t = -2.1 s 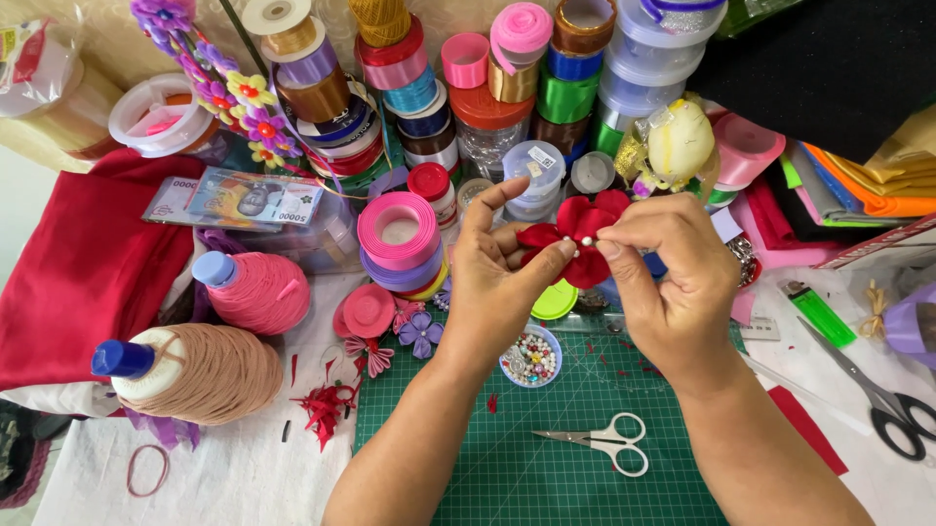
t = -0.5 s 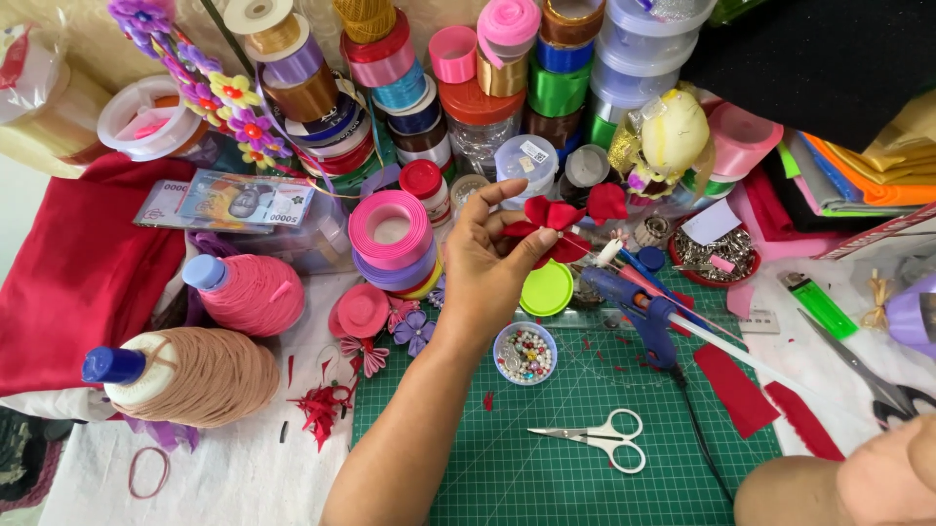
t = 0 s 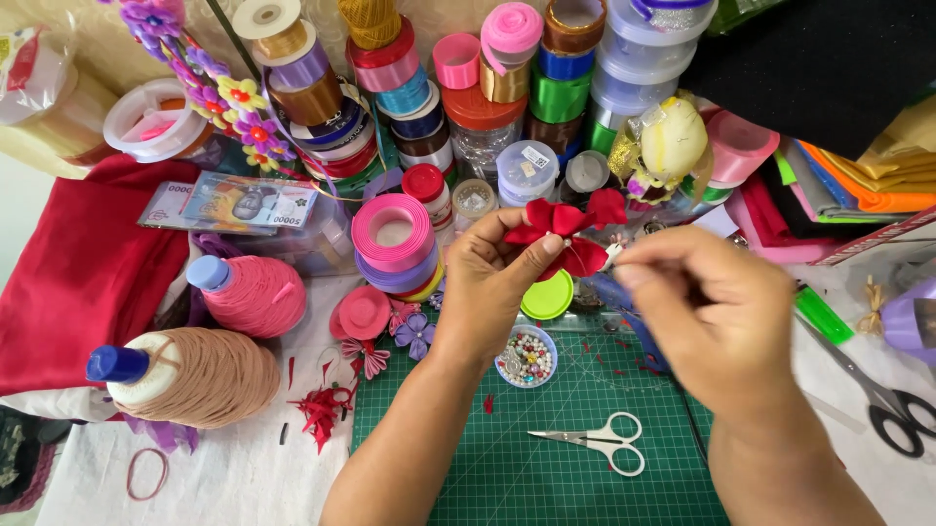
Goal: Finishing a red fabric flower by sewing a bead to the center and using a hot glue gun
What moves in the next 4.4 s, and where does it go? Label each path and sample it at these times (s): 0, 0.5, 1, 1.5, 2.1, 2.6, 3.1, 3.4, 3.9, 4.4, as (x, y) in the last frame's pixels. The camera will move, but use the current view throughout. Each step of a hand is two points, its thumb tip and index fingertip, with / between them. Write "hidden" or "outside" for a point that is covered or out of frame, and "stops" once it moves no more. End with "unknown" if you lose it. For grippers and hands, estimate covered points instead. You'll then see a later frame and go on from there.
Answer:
red fabric flower with pearl beads: (557, 238) (560, 246) (561, 247) (564, 246) (570, 240) (564, 239) (576, 252) (572, 247) (565, 237) (560, 231)
sewing needle with thread: (610, 267) (575, 253) (571, 253) hidden hidden hidden hidden hidden hidden hidden
left hand: (558, 241)/(549, 217) (570, 255)/(550, 214) (561, 249)/(540, 207) (555, 243)/(556, 230) (566, 252)/(546, 202) (572, 254)/(525, 198) (582, 262)/(546, 200) (572, 255)/(542, 198) (568, 252)/(531, 197) (562, 244)/(528, 194)
right hand: (635, 261)/(629, 256) (581, 248)/(583, 248) (577, 250)/(579, 244) (583, 246)/(582, 242) (592, 239)/(592, 237) (591, 247)/(589, 241) (598, 242)/(599, 237) (598, 234)/(611, 231) (579, 260)/(592, 251) (578, 250)/(586, 259)

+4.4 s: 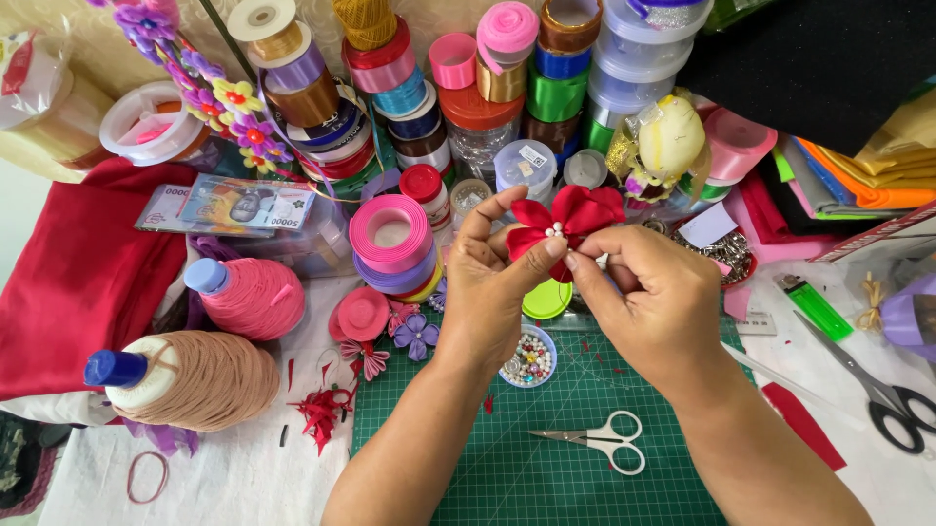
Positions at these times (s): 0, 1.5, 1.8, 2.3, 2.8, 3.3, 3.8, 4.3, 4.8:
red fabric flower with pearl beads: (557, 231) (614, 270) (582, 244) (575, 248) (597, 262) (598, 267) (598, 277) (593, 280) (595, 267)
left hand: (559, 244)/(525, 194) (606, 277)/(612, 256) (576, 252)/(572, 234) (569, 260)/(576, 224) (599, 270)/(584, 246) (602, 274)/(588, 241) (600, 264)/(598, 243) (602, 273)/(599, 249) (591, 263)/(587, 246)
right hand: (575, 249)/(583, 258) outside (704, 268)/(702, 240) (597, 271)/(614, 289) (622, 253)/(621, 249) (626, 250)/(624, 264) (618, 260)/(613, 274) (620, 248)/(616, 264) (630, 243)/(629, 253)

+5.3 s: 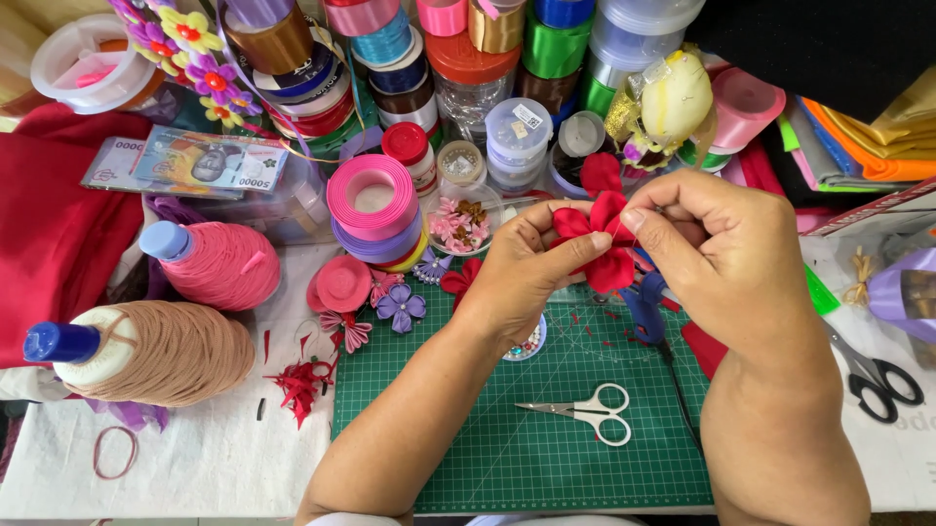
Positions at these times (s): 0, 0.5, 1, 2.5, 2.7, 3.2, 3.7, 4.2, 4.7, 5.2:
red fabric flower with pearl beads: (598, 240) (600, 243) (599, 248) (574, 257) (577, 237) (573, 202) stops
left hand: (605, 239)/(604, 211) (605, 239)/(602, 209) (619, 258)/(603, 214) (577, 268)/(564, 158) (591, 252)/(552, 149) (580, 220)/(522, 143) (582, 229)/(530, 145) (578, 221)/(524, 143) stops
right hand: (630, 213)/(627, 226) (633, 202)/(633, 215) (618, 203)/(617, 215) (590, 257)/(585, 248) (593, 235)/(586, 234) (590, 212)/(583, 202) (592, 213)/(588, 211) (624, 202)/(616, 179) (609, 224)/(601, 205) (612, 222)/(596, 214)

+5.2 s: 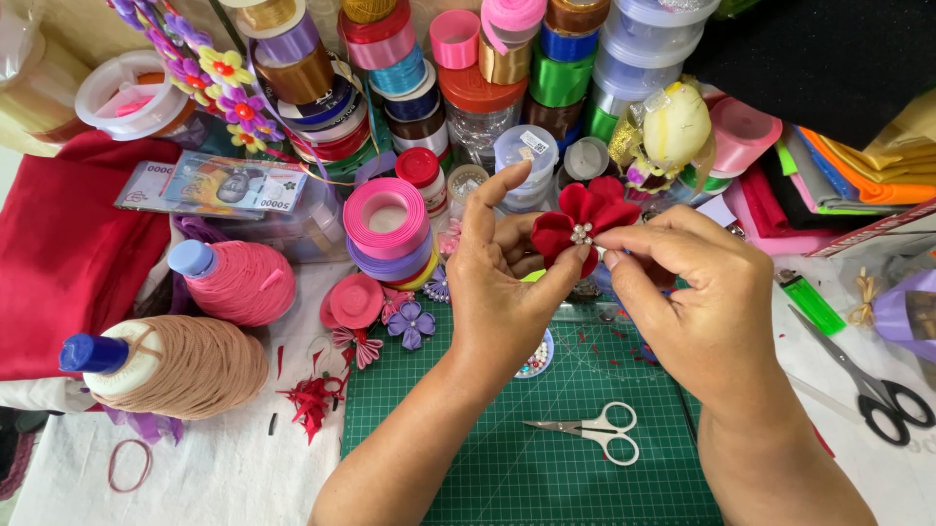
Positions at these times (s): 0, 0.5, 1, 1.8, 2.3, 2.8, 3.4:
left hand: (583, 251)/(528, 171) (583, 250)/(530, 173) (587, 254)/(535, 178) (591, 255)/(564, 184) (593, 257)/(535, 171) (595, 261)/(544, 181) (585, 247)/(513, 161)
right hand: (613, 246)/(598, 237) (611, 244)/(596, 236) (614, 246)/(597, 237) (613, 250)/(598, 246) (616, 248)/(597, 247) (619, 253)/(602, 254) (592, 251)/(601, 231)

